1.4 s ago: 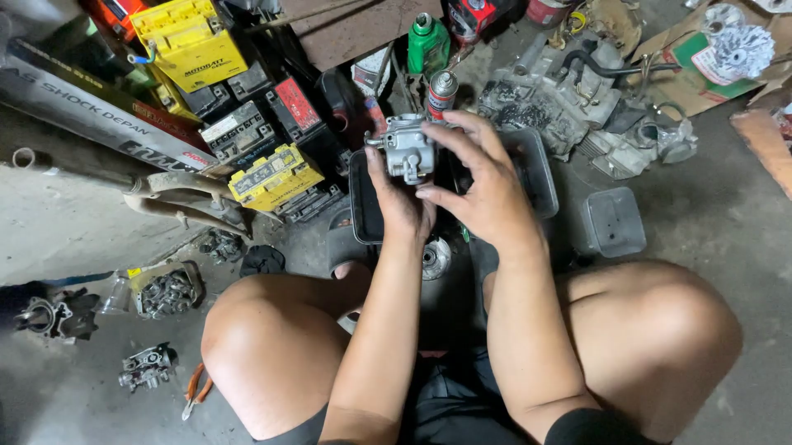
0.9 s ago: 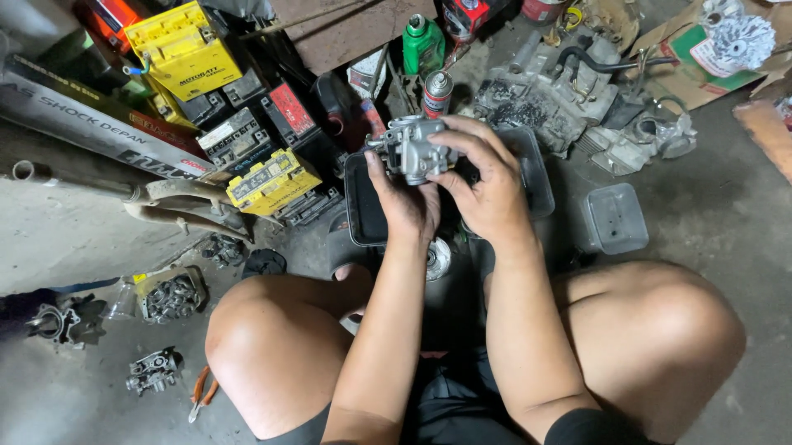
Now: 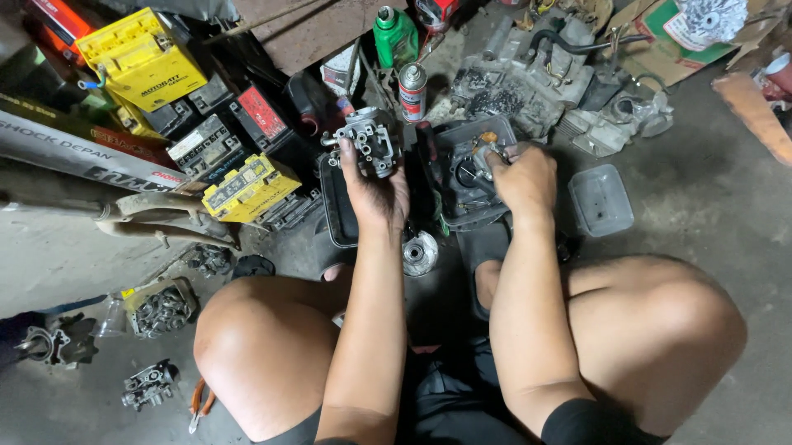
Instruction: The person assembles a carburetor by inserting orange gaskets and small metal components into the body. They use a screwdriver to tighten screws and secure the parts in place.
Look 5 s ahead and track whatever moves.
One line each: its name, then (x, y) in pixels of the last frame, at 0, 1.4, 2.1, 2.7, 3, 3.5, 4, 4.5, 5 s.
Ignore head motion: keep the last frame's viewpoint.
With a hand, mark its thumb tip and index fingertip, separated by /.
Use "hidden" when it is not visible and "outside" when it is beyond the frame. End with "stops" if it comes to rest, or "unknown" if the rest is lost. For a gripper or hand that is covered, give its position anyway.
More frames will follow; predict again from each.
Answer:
silver carburetor body: (366, 143) (366, 151) (350, 157) (335, 160) (345, 160) (353, 158) (359, 151) (365, 150) (372, 149)
silver float bowl cover: (488, 161) (470, 170) stops
orange carburetor float: (488, 137) (485, 139) (464, 152) (483, 132) (452, 124) (409, 137) (384, 148) (374, 152) (373, 153)
left hand: (338, 131)/(354, 122) (336, 145)/(350, 134) (322, 151)/(327, 140) (307, 151)/(318, 137) (324, 151)/(329, 141) (333, 146)/(329, 144) (356, 149)/(335, 142) (396, 163)/(348, 140) (401, 162)/(354, 137)
right hand: (491, 157)/(508, 158) (484, 144)/(490, 141) (478, 144)/(494, 147) (499, 125)/(503, 119) (465, 114)/(457, 93) (424, 128)/(405, 110) (386, 155)/(380, 127) (374, 154)/(369, 129) (384, 145)/(377, 127)

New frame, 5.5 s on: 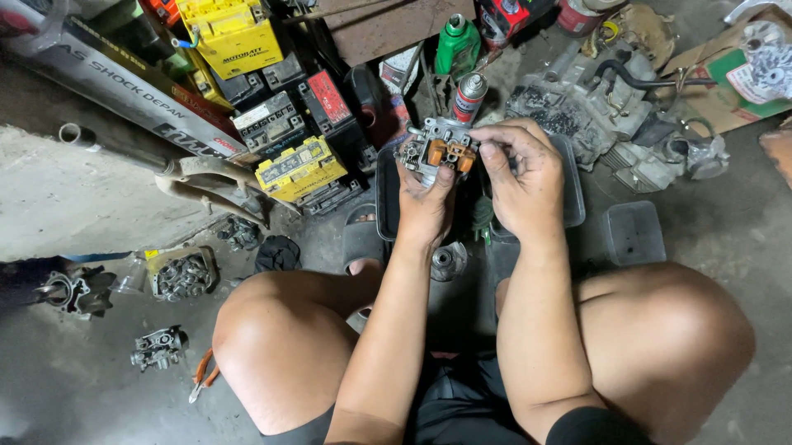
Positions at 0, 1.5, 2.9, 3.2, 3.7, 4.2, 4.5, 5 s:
silver carburetor body: (437, 148) (474, 133) (524, 143) (527, 143) (519, 148) (499, 145) (476, 148) (449, 155)
orange carburetor float: (450, 155) (467, 141) (524, 146) (527, 147) (521, 151) (499, 149) (474, 156) (453, 172)
left hand: (453, 163)/(415, 134) (462, 147)/(462, 130) (527, 142)/(515, 127) (530, 144)/(520, 131) (522, 149)/(509, 135) (498, 150)/(485, 136) (469, 163)/(456, 154) (448, 184)/(427, 124)
right hand: (483, 138)/(474, 130) (554, 175)/(551, 168) (549, 180)/(536, 189) (538, 189)/(522, 189) (530, 190)/(518, 189) (567, 143)/(566, 133) (548, 144)/(544, 139) (489, 153)/(486, 150)

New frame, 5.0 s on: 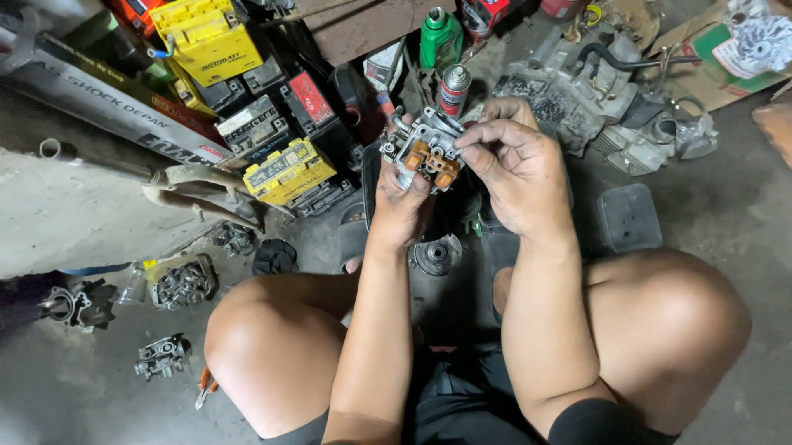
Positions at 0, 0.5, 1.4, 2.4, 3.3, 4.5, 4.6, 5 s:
silver carburetor body: (427, 147) (410, 150) (403, 152) (417, 154) (425, 155) stops
orange carburetor float: (432, 164) (419, 170) (414, 175) (425, 179) (440, 178) stops
left hand: (425, 176)/(404, 117) (429, 185)/(394, 125) (415, 188)/(391, 128) (431, 186)/(404, 129) (441, 191)/(411, 124) (429, 194)/(411, 133) stops
right hand: (462, 143)/(460, 139) (426, 154)/(427, 150) (420, 167)/(418, 168) (426, 180)/(424, 175) (449, 161)/(448, 161) (451, 179)/(446, 177) (452, 179)/(448, 176) (453, 170)/(442, 167)

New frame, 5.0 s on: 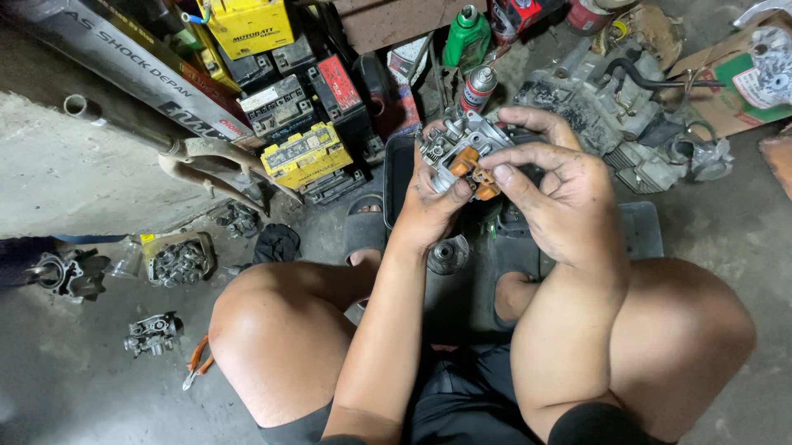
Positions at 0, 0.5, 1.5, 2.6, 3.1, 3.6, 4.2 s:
orange carburetor float: (474, 173) (471, 171) (470, 163) (479, 162) (480, 157) (488, 155) (477, 157)
left hand: (467, 186)/(450, 126) (460, 187)/(440, 124) (469, 181)/(432, 122) (479, 188)/(433, 126) (481, 177)/(433, 126) (488, 175)/(439, 127) (476, 174)/(439, 130)
right hand: (499, 165)/(487, 162) (499, 163)/(484, 154) (492, 165)/(489, 150) (504, 148)/(506, 135) (504, 145)/(507, 133) (508, 146)/(527, 121) (501, 147)/(514, 123)

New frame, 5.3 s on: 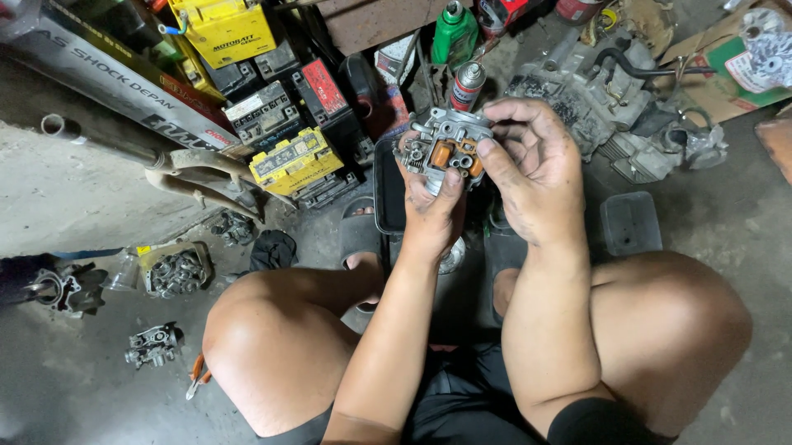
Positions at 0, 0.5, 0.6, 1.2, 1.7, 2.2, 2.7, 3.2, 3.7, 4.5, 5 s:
silver carburetor body: (447, 146) (442, 146) (442, 147) (415, 134) (454, 123) (497, 124) (488, 128) (478, 129) (490, 131) (498, 144) (500, 148)
orange carburetor float: (457, 156) (451, 158) (451, 158) (417, 138) (456, 127) (499, 127) (488, 130) (478, 131) (492, 132) (499, 146) (502, 149)
left hand: (463, 168)/(409, 126) (460, 165)/(407, 127) (457, 164)/(406, 126) (421, 142)/(400, 111) (453, 140)/(439, 104) (497, 134)/(487, 118) (486, 135)/(475, 119) (477, 136)/(467, 118) (487, 132)/(481, 118) (500, 153)/(484, 130) (504, 155)/(485, 129)
right hand: (477, 138)/(490, 114) (478, 138)/(488, 115) (480, 136)/(489, 114) (477, 116)/(480, 97) (535, 110)/(535, 103) (533, 201)/(537, 189) (541, 198)/(534, 198) (570, 157)/(564, 146) (531, 195)/(525, 190) (528, 187)/(515, 196) (516, 190)/(507, 199)

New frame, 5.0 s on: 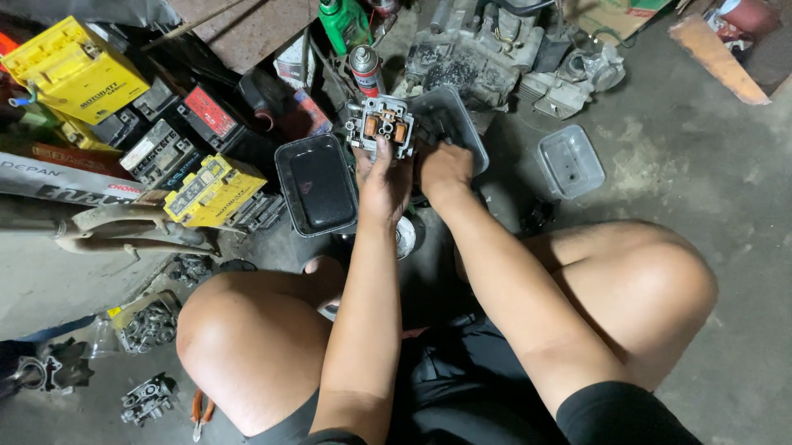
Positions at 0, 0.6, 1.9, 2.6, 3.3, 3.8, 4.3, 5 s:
silver carburetor body: (382, 126) (342, 125) (277, 139) (260, 146) (252, 149) (255, 148) (256, 151) (261, 151)
orange carburetor float: (385, 126) (346, 131) (298, 152) (284, 156) (275, 161) (278, 161) (278, 164) (285, 165)
thin metal float pin: hidden (391, 71) (300, 133) (267, 141) (260, 143) (263, 142) (261, 148) hidden
left hand: (384, 132)/(366, 111) (342, 148)/(328, 105) (289, 175)/(243, 137) (274, 179)/(228, 150) (274, 179)/(225, 153) (278, 177)/(228, 151) (274, 183)/(222, 158) (272, 188)/(226, 157)
right hand: (436, 160)/(434, 171) (395, 77)/(397, 64) (288, 127)/(292, 125) (270, 135)/(278, 114) (263, 146)/(275, 117) (264, 145)/(279, 113) (264, 151)/(279, 121) (271, 142)/(285, 118)

